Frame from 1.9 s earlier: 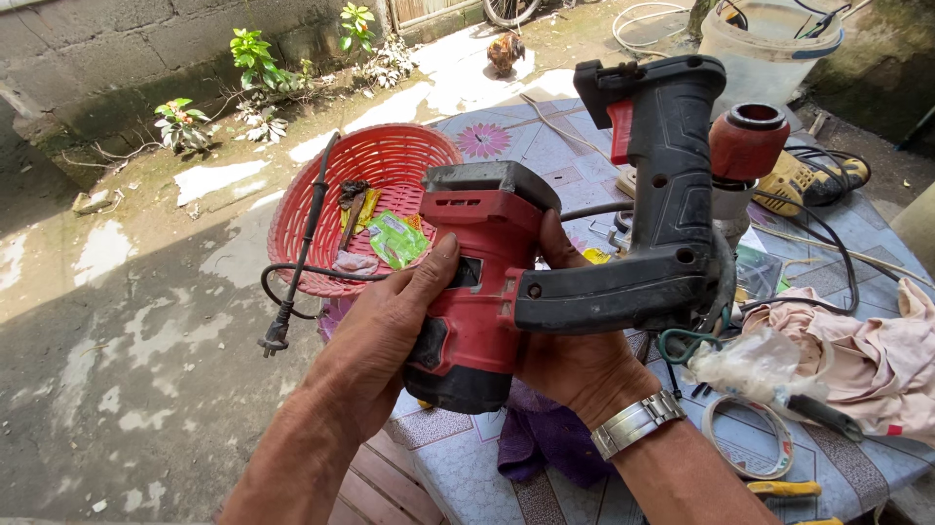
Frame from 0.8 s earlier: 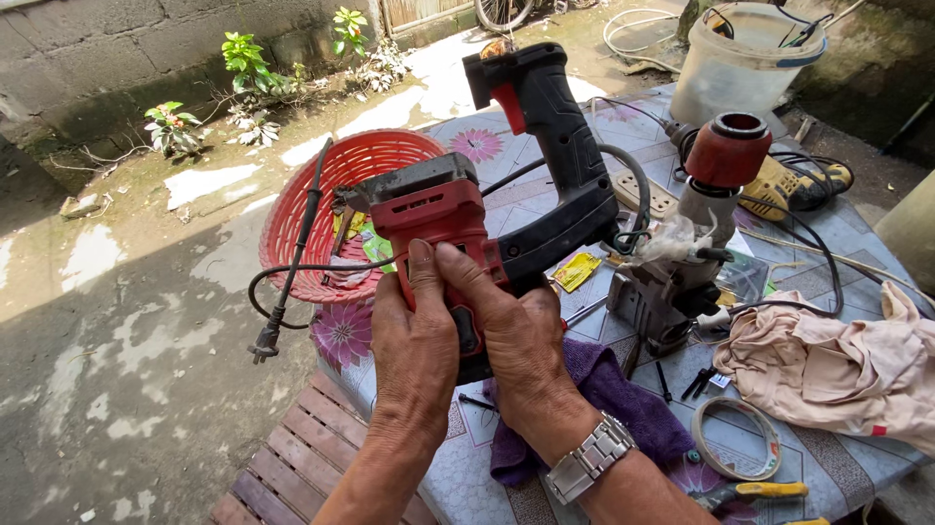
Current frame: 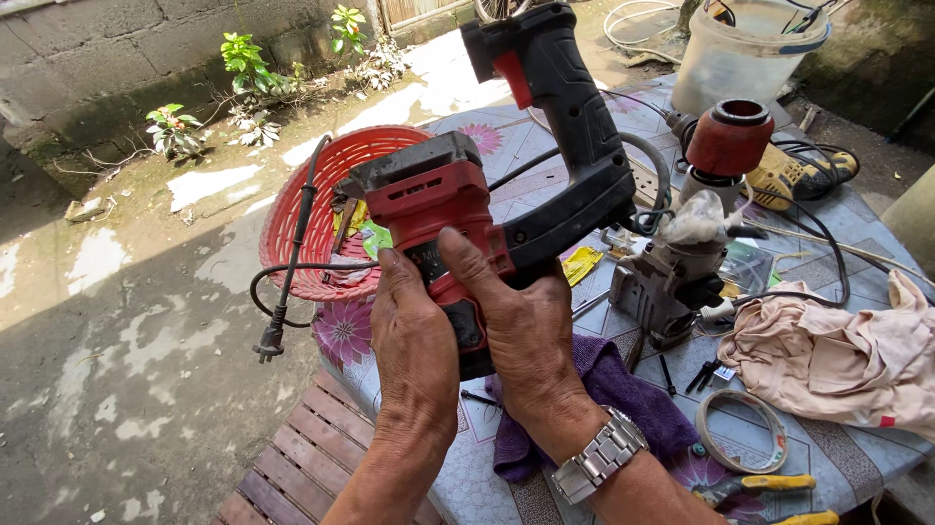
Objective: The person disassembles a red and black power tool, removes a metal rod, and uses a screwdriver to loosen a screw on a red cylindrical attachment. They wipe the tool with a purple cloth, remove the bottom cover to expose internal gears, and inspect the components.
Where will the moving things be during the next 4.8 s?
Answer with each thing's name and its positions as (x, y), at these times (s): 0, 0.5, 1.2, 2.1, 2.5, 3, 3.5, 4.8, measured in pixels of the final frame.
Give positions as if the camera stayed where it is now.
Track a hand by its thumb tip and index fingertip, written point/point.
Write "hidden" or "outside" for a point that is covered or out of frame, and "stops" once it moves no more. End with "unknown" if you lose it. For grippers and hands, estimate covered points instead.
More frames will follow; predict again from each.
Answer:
red and black power tool motor body with handle: (475, 233) (478, 236) (499, 233) (514, 225) (513, 225) (514, 226) (520, 230) (514, 245)
left hand: (382, 252)/(432, 246) (401, 245)/(449, 255) (400, 257)/(434, 266) (511, 269)/(494, 272) (507, 267)/(480, 251) (524, 284)/(509, 255) (491, 288)/(472, 241) (437, 266)/(463, 239)
right hand: (464, 249)/(468, 266) (466, 247)/(468, 253) (506, 227)/(486, 246) (528, 231)/(509, 264) (533, 236)/(505, 261) (534, 245)/(504, 262) (547, 226)/(512, 238) (510, 244)/(504, 262)

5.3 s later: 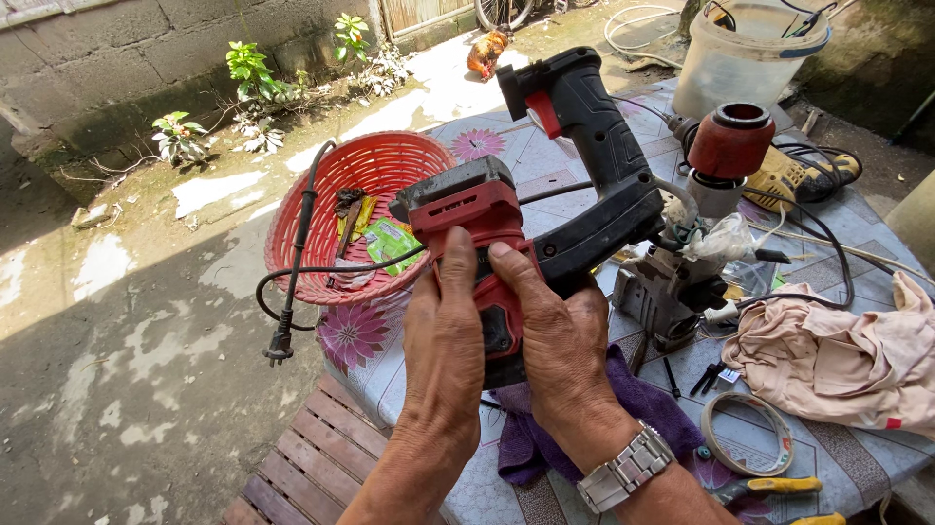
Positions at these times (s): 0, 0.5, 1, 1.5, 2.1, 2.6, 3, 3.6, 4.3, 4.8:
left hand: (445, 248)/(481, 250) (440, 263)/(473, 255) (413, 260)/(464, 259) (432, 277)/(465, 257) (488, 269)/(489, 270) (483, 267)/(481, 276) (507, 276)/(482, 272) (504, 290)/(483, 267) (499, 279)/(482, 268) (506, 263)/(483, 260)
right hand: (505, 254)/(500, 264) (531, 246)/(516, 257) (506, 249)/(504, 266) (527, 250)/(513, 263) (525, 254)/(512, 274) (524, 261)/(516, 278) (531, 264)/(519, 268) (535, 257)/(518, 271) stops

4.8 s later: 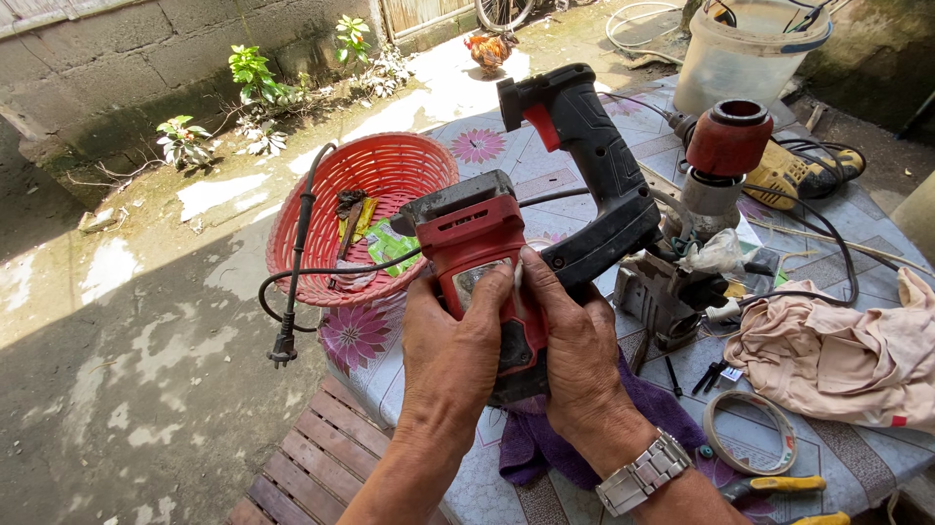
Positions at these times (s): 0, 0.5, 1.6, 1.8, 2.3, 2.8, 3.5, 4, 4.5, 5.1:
red and black power tool motor body with handle: (508, 255) (514, 257) (510, 256) (512, 257) (512, 257) (499, 267) (492, 281) (510, 279) (520, 291) (486, 310)
left hand: (504, 267)/(482, 263) (482, 278)/(470, 261) (474, 267)/(486, 271) (469, 275)/(479, 279) (441, 278)/(466, 275) (452, 281)/(474, 272) (503, 331)/(458, 284) (546, 341)/(472, 294) (549, 362)/(473, 314) (529, 368)/(443, 327)
right hand: (536, 261)/(519, 273) (541, 258)/(516, 273) (540, 255)/(515, 273) (530, 256)/(513, 271) (525, 267)/(514, 276) (513, 274)/(508, 273) (525, 240)/(516, 260) (539, 237)/(524, 248) (534, 247)/(518, 261) (500, 249)/(485, 261)

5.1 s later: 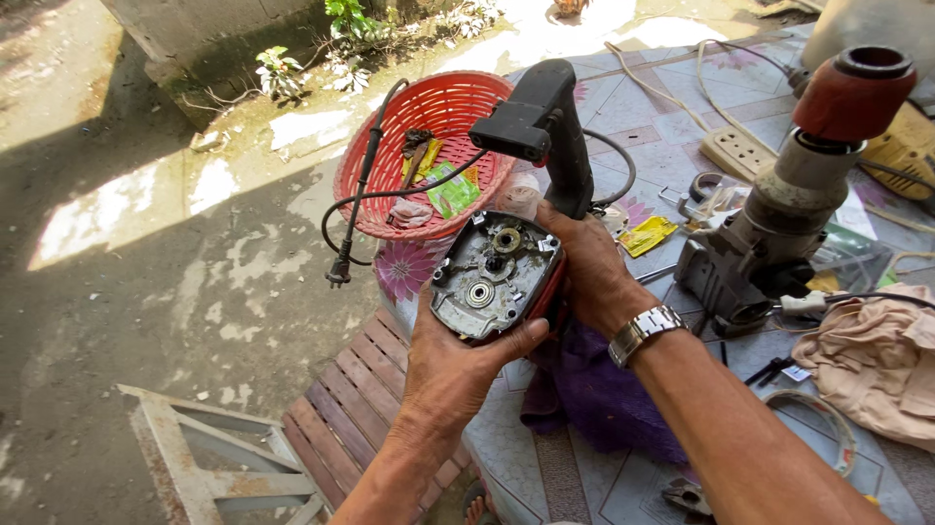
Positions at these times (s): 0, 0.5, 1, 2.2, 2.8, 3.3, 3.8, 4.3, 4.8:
red and black power tool motor body with handle: (511, 262) (504, 255) (506, 263) (501, 238) (510, 232) (517, 235) stops
metal gearbox housing with red chuck: (789, 207) (789, 207) (789, 207) (789, 207) (789, 207) (789, 207) (789, 207) (780, 191) (777, 193)
left hand: (545, 328)/(469, 275) (542, 323)/(460, 276) (552, 329)/(460, 280) (536, 300)/(459, 253) (536, 317)/(456, 261) (461, 325)/(432, 258) (480, 265)/(480, 236) (530, 280)/(538, 269) (519, 268)/(531, 258)
right hand: (541, 203)/(525, 215) (518, 208)/(505, 221) (518, 221)/(505, 246) (533, 212)/(517, 223) (511, 269)/(551, 218) (584, 261)/(603, 231) (721, 236)/(717, 238) (733, 225)/(833, 168) (835, 223)/(829, 203)

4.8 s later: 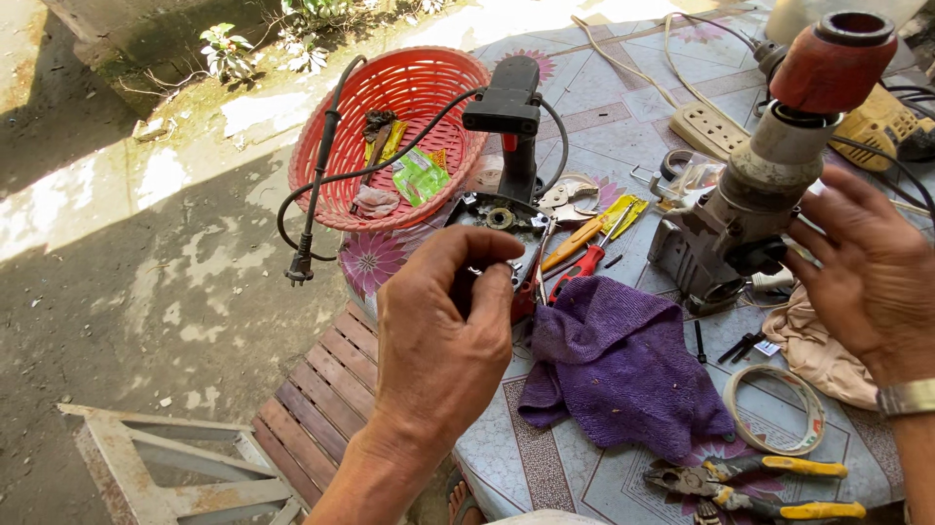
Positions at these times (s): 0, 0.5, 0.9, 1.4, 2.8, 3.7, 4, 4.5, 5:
metal gearbox housing with red chuck: (760, 178) (760, 178) (768, 172) (706, 197) (601, 239) (620, 268) (611, 275) (623, 281) (710, 288)
left hand: (502, 262)/(514, 251) (740, 85)/(704, 55) (761, 83)/(722, 66) (590, 53)/(660, 108) (587, 443)/(531, 321) (569, 436)/(513, 307) (564, 442)/(509, 310) (564, 430)/(521, 330) (635, 419)/(572, 346)
right hand: (814, 199)/(806, 178) (811, 244)/(706, 284) (774, 211)/(688, 240) (740, 228)/(685, 235) (671, 249)/(628, 176) (738, 230)/(676, 205) (727, 236)/(671, 209) (741, 217)/(691, 191) (821, 194)/(754, 171)

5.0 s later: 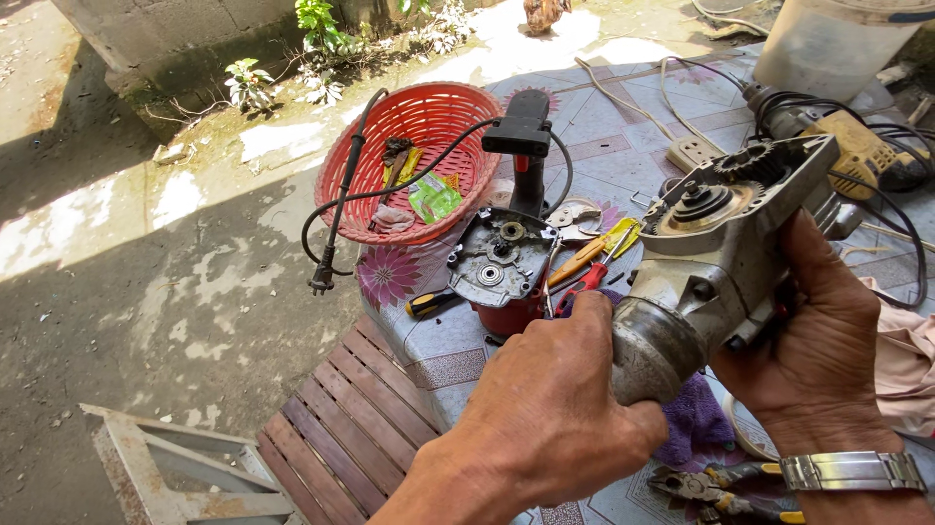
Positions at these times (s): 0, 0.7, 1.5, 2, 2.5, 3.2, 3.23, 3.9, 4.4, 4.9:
metal gearbox housing with red chuck: (709, 270) (707, 282) (706, 265) (710, 270) (693, 281) (701, 282) (704, 281) (687, 308) (693, 290) (706, 262)
left hand: (643, 408)/(583, 345) (648, 405)/(595, 351) (706, 406)/(589, 316) (697, 428)/(581, 305) (670, 423)/(577, 322) (651, 415)/(583, 334) (653, 416)/(583, 335) (649, 420)/(593, 351) (666, 395)/(618, 344) (771, 376)/(687, 330)
right hand: (804, 212)/(746, 193) (770, 234)/(738, 224) (785, 211)/(731, 201) (826, 197)/(746, 173) (777, 220)/(723, 205) (798, 221)/(737, 206) (802, 219)/(738, 203) (759, 249)/(703, 249) (774, 246)/(733, 253) (681, 270)/(692, 263)

